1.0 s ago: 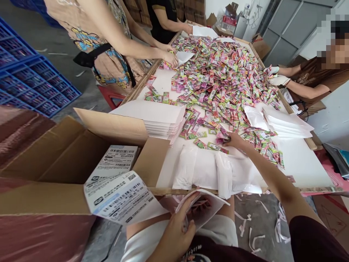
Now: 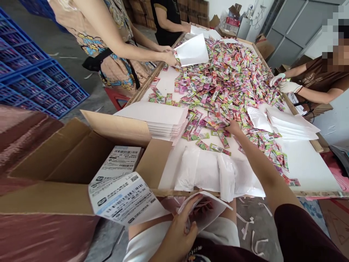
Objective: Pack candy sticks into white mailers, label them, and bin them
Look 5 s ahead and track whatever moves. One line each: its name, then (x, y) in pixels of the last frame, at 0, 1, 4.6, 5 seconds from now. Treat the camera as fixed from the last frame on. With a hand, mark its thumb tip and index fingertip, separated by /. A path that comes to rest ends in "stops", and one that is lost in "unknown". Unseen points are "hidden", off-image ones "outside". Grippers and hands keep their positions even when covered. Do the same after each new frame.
white padded mailer: (208, 209) (207, 209) (226, 191) (219, 185)
bunch of candy sticks: (225, 129) (219, 137) hidden hidden
left hand: (190, 224)/(202, 196) (190, 224)/(202, 197) outside/(324, 156) (210, 214)/(204, 222)
right hand: (225, 129)/(227, 127) (221, 146)/(224, 143) (226, 173)/(242, 190) (229, 206)/(222, 221)

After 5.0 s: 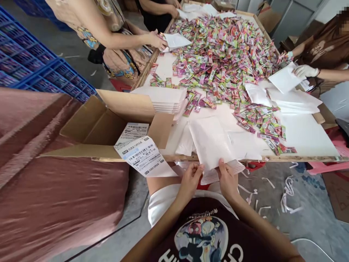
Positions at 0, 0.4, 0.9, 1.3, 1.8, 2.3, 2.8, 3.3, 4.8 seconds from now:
white padded mailer: (213, 144) (212, 144) (212, 145) (211, 147) (213, 146) (210, 147) (235, 154) (269, 149) (269, 149)
strip of shipping labels: (142, 155) (142, 155) (142, 155) (142, 155) (142, 155) (142, 155) (142, 155) (142, 156) (108, 173)
right hand: (221, 159)/(217, 173) (206, 180)/(206, 179) (218, 181)/(212, 179) (269, 181)/(265, 183) (234, 163)/(223, 158) (230, 158)/(236, 170) (256, 163)/(251, 162) (239, 163)/(235, 167) (198, 138)/(194, 144)

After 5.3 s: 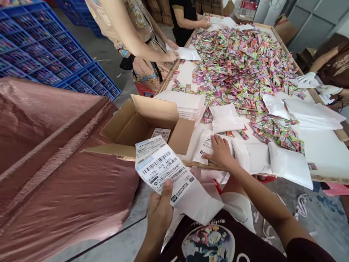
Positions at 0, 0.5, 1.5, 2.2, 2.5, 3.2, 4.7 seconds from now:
strip of shipping labels: (164, 171) (177, 167) (163, 162) (177, 167) (191, 167) (173, 161) (177, 164)
white padded mailer: hidden hidden hidden hidden (256, 112) (256, 112) (222, 149)
printed shipping label: hidden hidden hidden (245, 153) (252, 154) stops
printed shipping label: hidden hidden hidden hidden hidden (315, 150) (286, 161)
left hand: (171, 179)/(175, 170) (200, 191)/(194, 177) (182, 166)/(181, 159) (200, 180)/(203, 172) (210, 194)/(209, 177) (180, 167)/(179, 157) (186, 176)/(173, 159)
right hand: (204, 151)/(211, 136) (207, 180)/(200, 174) unknown

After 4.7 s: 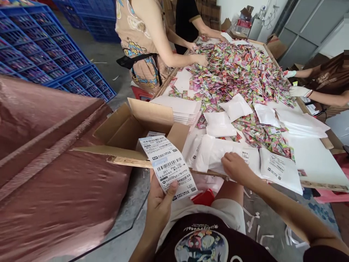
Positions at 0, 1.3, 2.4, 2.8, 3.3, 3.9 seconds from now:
strip of shipping labels: (170, 169) hidden (176, 159) (175, 158) (178, 171) (162, 168)
white padded mailer: (220, 124) (220, 124) (234, 116) (249, 163) (252, 166) (252, 166)
right hand: (228, 161)/(226, 164) (204, 163)/(206, 145) (247, 112)/(246, 116) (236, 168)/(232, 172) (203, 186)/(203, 162) (236, 184)/(232, 190)

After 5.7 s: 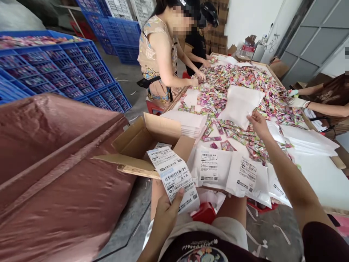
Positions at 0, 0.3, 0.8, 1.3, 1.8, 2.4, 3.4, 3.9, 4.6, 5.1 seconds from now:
white padded mailer: (277, 186) (277, 186) (277, 186) (277, 186) (277, 186) (286, 191) (253, 173) (255, 178) hidden hidden
strip of shipping labels: (176, 177) (174, 179) (175, 181) (148, 184) (165, 184) (179, 176) (188, 173) (188, 174) (171, 180) (164, 183)
white padded mailer: (248, 178) (248, 178) (248, 178) (248, 178) (248, 178) (248, 178) (253, 191) (251, 196) hidden hidden
white padded mailer: hidden (225, 158) (218, 164) (218, 164) (218, 164) (218, 164) (220, 167) (219, 171) hidden hidden
printed shipping label: (278, 190) (278, 190) (278, 190) (278, 190) (278, 190) (284, 191) (257, 173) hidden hidden hidden
printed shipping label: (247, 175) (247, 175) (247, 175) (247, 175) (247, 175) (247, 175) (246, 187) (246, 190) hidden hidden
printed shipping label: hidden hidden hidden (211, 193) (220, 165) (222, 164) (217, 164) (215, 166) hidden hidden
left hand: (183, 187)/(184, 179) (180, 187)/(180, 177) (196, 206)/(199, 204) (158, 182)/(164, 173) (168, 185)/(169, 179) (191, 186)/(193, 180) (201, 183)/(204, 182) (199, 185)/(202, 181) (177, 190)/(188, 183) unknown

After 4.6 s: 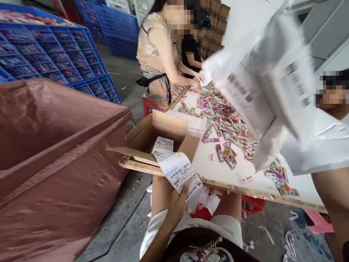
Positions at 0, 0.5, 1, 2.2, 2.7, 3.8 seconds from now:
strip of shipping labels: (179, 173) (173, 176) (167, 179) (177, 176) (181, 177) (179, 171)
white padded mailer: (262, 136) (262, 136) (262, 136) (221, 156) (214, 167) (222, 160)

